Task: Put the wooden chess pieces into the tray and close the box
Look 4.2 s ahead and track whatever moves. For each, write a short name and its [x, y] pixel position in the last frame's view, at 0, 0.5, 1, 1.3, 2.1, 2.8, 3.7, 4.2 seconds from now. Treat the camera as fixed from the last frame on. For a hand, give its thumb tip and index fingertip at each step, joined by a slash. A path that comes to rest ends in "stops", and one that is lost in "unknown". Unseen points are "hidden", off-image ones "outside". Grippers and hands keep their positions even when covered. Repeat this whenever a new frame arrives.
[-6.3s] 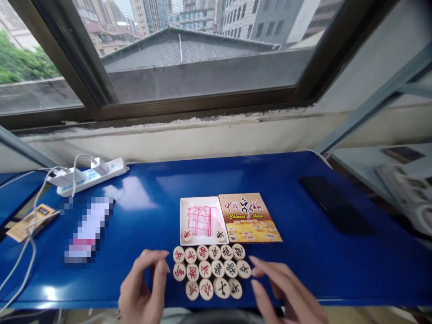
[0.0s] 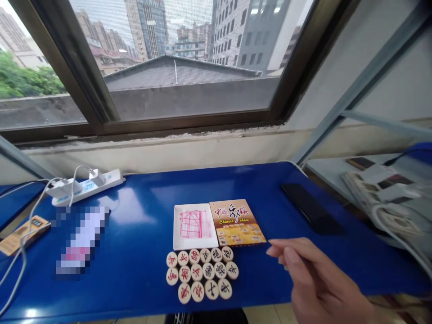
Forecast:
folded paper chessboard with red lines: [194, 224] [194, 224] [194, 224] [194, 223] [197, 211] [189, 205] [194, 202] [194, 207]
right hand: [282, 247]/[272, 247] [252, 226]/[246, 228] [203, 234]/[202, 226] [206, 238]/[206, 228] [207, 218]/[205, 222] [204, 202]/[208, 210] [215, 199]/[208, 206] [200, 212]/[197, 209]

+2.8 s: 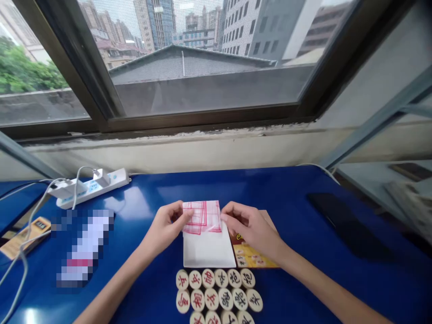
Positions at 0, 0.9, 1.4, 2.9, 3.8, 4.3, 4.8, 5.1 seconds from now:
folded paper chessboard with red lines: [202, 217] [207, 213] [207, 217] [206, 233] stops
wooden chess piece, red horse: [183, 302] [183, 302] [183, 302] [183, 302] [183, 302] [182, 286] [181, 269] [205, 215]
wooden chess piece, black soldier: [254, 301] [254, 301] [254, 301] [254, 301] [254, 301] [257, 290] [259, 278] [221, 218]
right hand: [220, 215]/[223, 223] [234, 214]/[224, 221] [216, 228]/[211, 221] [222, 227]/[211, 218] unknown

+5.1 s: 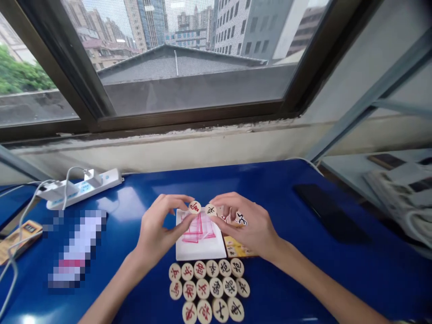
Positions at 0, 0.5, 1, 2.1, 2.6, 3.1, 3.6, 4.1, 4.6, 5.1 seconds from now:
wooden chess piece, red horse: [194, 208] [198, 222] [197, 241] hidden hidden [183, 250] stops
wooden chess piece, black soldier: [211, 211] [211, 220] [206, 240] [217, 247] stops
wooden chess piece, red soldier: [175, 272] [175, 272] [175, 272] [175, 272] [175, 272] [175, 272] [176, 272] [189, 234] [195, 227] [195, 233]
wooden chess piece, black cannon: [237, 267] [237, 267] [237, 267] [237, 267] [237, 267] [237, 267] [237, 267] [220, 241] [207, 225] [205, 234]
left hand: [192, 213]/[188, 213] [198, 227]/[192, 226] [194, 248]/[196, 244] [198, 239]/[197, 248] [199, 240]/[193, 250] [162, 251]/[170, 247] [174, 281]/[176, 275] [184, 239]/[181, 241] [195, 233]/[187, 233] [194, 236]/[191, 229]
right hand: [215, 217]/[215, 208] [215, 227]/[215, 226] [211, 243]/[213, 245] [210, 238]/[201, 242] [211, 237]/[202, 240] [246, 253]/[238, 252] [246, 275]/[239, 274] [227, 247]/[225, 242] [213, 230]/[214, 228] [210, 240]/[211, 239]

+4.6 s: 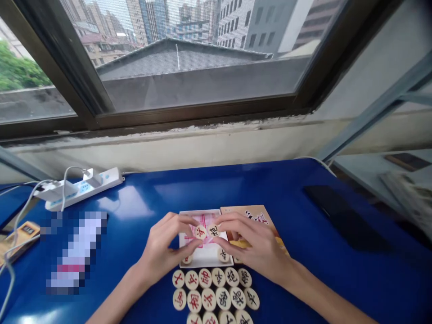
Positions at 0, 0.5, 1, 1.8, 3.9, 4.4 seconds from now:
wooden chess piece, red soldier: [200, 233] [199, 238] [198, 249] [199, 256] stops
wooden chess piece, black cannon: [213, 231] [211, 241] [212, 251] [212, 256] stops
wooden chess piece, red horse: [180, 300] [180, 300] [180, 300] [180, 300] [171, 278] [193, 219]
wooden chess piece, black soldier: [252, 299] [252, 299] [252, 299] [252, 299] [253, 282] [216, 219]
left hand: [199, 239]/[191, 240] [199, 243]/[195, 235] [197, 238]/[199, 242] [182, 218]/[187, 213] [167, 278]/[166, 284] [192, 222]/[186, 222]
right hand: [219, 237]/[220, 235] [216, 247]/[216, 246] [217, 244]/[205, 243] [224, 226]/[213, 228] [259, 281]/[253, 275] [220, 226]/[218, 218]

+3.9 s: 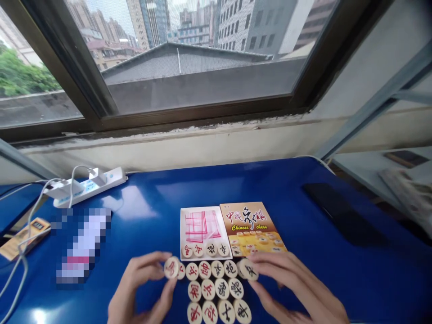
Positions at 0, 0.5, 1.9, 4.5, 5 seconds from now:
wooden chess piece, red horse: [172, 267] [193, 213] [187, 231] [186, 238] hidden
wooden chess piece, black soldier: [249, 271] [215, 213] [220, 233] [220, 237] [220, 237]
wooden chess piece, red advisor: [180, 271] [180, 271] [180, 271] [173, 273] [197, 211]
wooden chess piece, black character: [242, 268] [242, 268] [242, 268] [257, 287] [212, 215]
left hand: [168, 266]/[167, 270] [192, 216]/[185, 216] [189, 224]/[194, 230] [169, 273]/[169, 264] [195, 213]/[195, 207]
right hand: [255, 269]/[248, 262] [219, 220]/[216, 211] [219, 231]/[210, 235] [262, 293]/[256, 278] [214, 222]/[207, 212]

